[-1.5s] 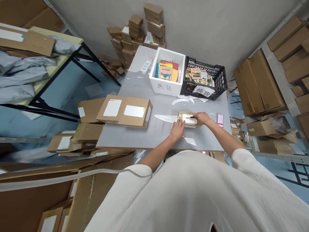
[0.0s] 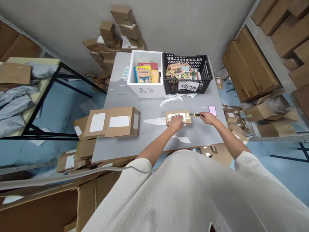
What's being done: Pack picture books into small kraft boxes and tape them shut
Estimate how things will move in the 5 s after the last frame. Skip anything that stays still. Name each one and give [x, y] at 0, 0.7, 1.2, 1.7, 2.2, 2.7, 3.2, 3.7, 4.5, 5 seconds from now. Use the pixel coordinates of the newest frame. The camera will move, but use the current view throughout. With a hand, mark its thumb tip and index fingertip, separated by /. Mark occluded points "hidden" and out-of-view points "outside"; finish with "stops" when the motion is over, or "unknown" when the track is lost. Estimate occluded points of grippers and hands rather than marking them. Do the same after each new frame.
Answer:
black and yellow utility knife: [197, 115] [198, 117] [193, 118] [196, 121] [195, 123] [196, 122] [195, 123] [195, 122] [196, 115] [184, 115]
left hand: [182, 125]/[183, 118] [182, 126]/[183, 118] [178, 126]/[182, 119] [178, 126]/[182, 119] [179, 125]/[182, 119] [178, 120]/[182, 112] [179, 118]/[183, 112] [179, 119]/[182, 112] [180, 121]/[182, 115] [172, 126]/[173, 125]
right hand: [200, 116]/[198, 116] [200, 117]/[198, 118] [196, 117]/[194, 118] [197, 122]/[199, 125] [194, 124]/[196, 126] [197, 124]/[194, 121] [197, 125]/[194, 121] [197, 124]/[194, 119] [196, 118]/[195, 114] [184, 117]/[184, 114]

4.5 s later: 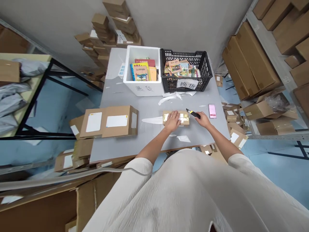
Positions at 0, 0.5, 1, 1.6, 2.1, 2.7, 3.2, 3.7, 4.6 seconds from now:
black and yellow utility knife: [195, 114] [183, 114] [185, 119] [190, 115] [190, 122] [195, 121] [190, 118] [196, 123] [192, 124]
left hand: [179, 120]/[181, 114] [171, 125]/[172, 124] [175, 120]/[175, 115] [178, 129]/[185, 118] [179, 127]/[183, 120] [178, 128]/[182, 122] [179, 128]/[182, 122] [179, 128]/[183, 121] [176, 123]/[179, 114]
right hand: [195, 117]/[194, 113] [183, 116]/[183, 113] [184, 122]/[185, 120] [189, 117]/[190, 116] [187, 121]/[188, 121] [194, 122]/[194, 121] [191, 118]/[191, 119] [196, 124]/[197, 125] [193, 126]/[191, 122]

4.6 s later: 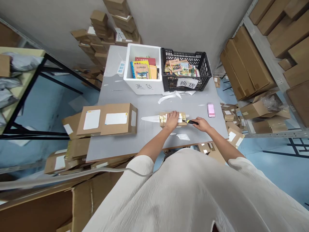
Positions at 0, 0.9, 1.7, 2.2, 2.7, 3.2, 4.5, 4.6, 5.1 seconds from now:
black and yellow utility knife: [192, 122] [195, 119] [198, 117] stops
left hand: [176, 121]/[179, 113] [176, 120]/[179, 113] [173, 125]/[173, 120] [172, 126]/[172, 120] [173, 125]/[173, 118] [166, 123]/[161, 115] [164, 123]/[164, 124] [165, 125]/[165, 125] [167, 130]/[171, 127]
right hand: [193, 125]/[190, 120] [196, 121]/[195, 117] [197, 120]/[199, 118] [198, 121]/[200, 119] [184, 119]/[183, 113] [185, 118]/[182, 114] [183, 112]/[181, 112] [183, 113]/[181, 112] [181, 116]/[181, 111]

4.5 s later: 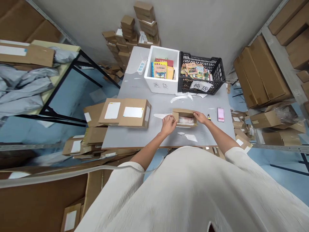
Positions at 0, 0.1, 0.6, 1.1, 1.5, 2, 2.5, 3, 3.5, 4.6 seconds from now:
translucent white wrapping sleeve: [186, 121] [186, 121] [186, 121] [186, 121] [186, 121] [178, 120] [177, 122] [178, 121] [181, 119] [204, 110]
left hand: [175, 121]/[175, 122] [176, 123]/[175, 123] [176, 129]/[180, 126] [174, 128]/[175, 116] [175, 127]/[177, 112] [177, 129]/[177, 113] [176, 130]/[176, 113] [176, 129]/[176, 113] [177, 129]/[176, 112] [174, 128]/[174, 112]
right hand: [194, 114]/[191, 113] [193, 114]/[191, 112] [191, 116]/[191, 112] [193, 117]/[192, 113] [194, 118]/[193, 114] [181, 124]/[179, 124] [179, 126]/[178, 127] [180, 125]/[179, 127] [185, 122]/[185, 124] [207, 116]/[207, 116]

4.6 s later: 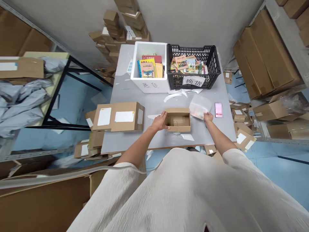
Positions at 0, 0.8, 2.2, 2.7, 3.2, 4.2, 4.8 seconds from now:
small kraft box: [178, 120] [178, 120] [162, 97] [157, 98] stops
translucent white wrapping sleeve: [199, 107] [198, 114] [198, 114] [198, 114] [198, 114] [198, 112] [193, 120]
small orange picture book: [198, 112] hidden hidden hidden hidden [195, 116] [190, 119]
left hand: [169, 128]/[168, 112] [171, 128]/[169, 117] [156, 108]/[159, 105] [156, 115]/[156, 106] [162, 113]/[163, 106] [191, 127]/[192, 123] [187, 131]/[188, 126]
right hand: [203, 112]/[203, 113] [188, 125]/[189, 122] [178, 102]/[178, 103] [171, 104]/[170, 106] [177, 105]/[176, 103] [200, 118]/[199, 115] [196, 123]/[194, 122]

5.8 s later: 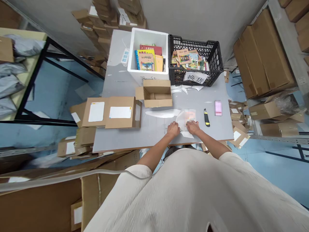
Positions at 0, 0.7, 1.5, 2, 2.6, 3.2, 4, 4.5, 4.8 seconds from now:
translucent white wrapping sleeve: [186, 119] [188, 119] [188, 119] [192, 117] [193, 116] [191, 111] [177, 107] [149, 92] [148, 94]
small orange picture book: [190, 117] [189, 119] [189, 120] [198, 118] [201, 119] [197, 117] stops
left hand: [178, 127]/[178, 126] [179, 126]/[178, 124] [178, 127]/[178, 125] [189, 126]/[190, 122] [195, 126]/[194, 123] [185, 117]/[186, 117] [175, 109]/[174, 104] [155, 95]/[154, 93] [154, 93]/[153, 90]
right hand: [187, 127]/[185, 125] [194, 122]/[194, 121] [192, 121]/[194, 121] [201, 120]/[201, 119] [205, 121]/[204, 122] [202, 120]/[202, 119] [178, 108]/[177, 107] [165, 106]/[165, 104] [166, 106]/[165, 104]

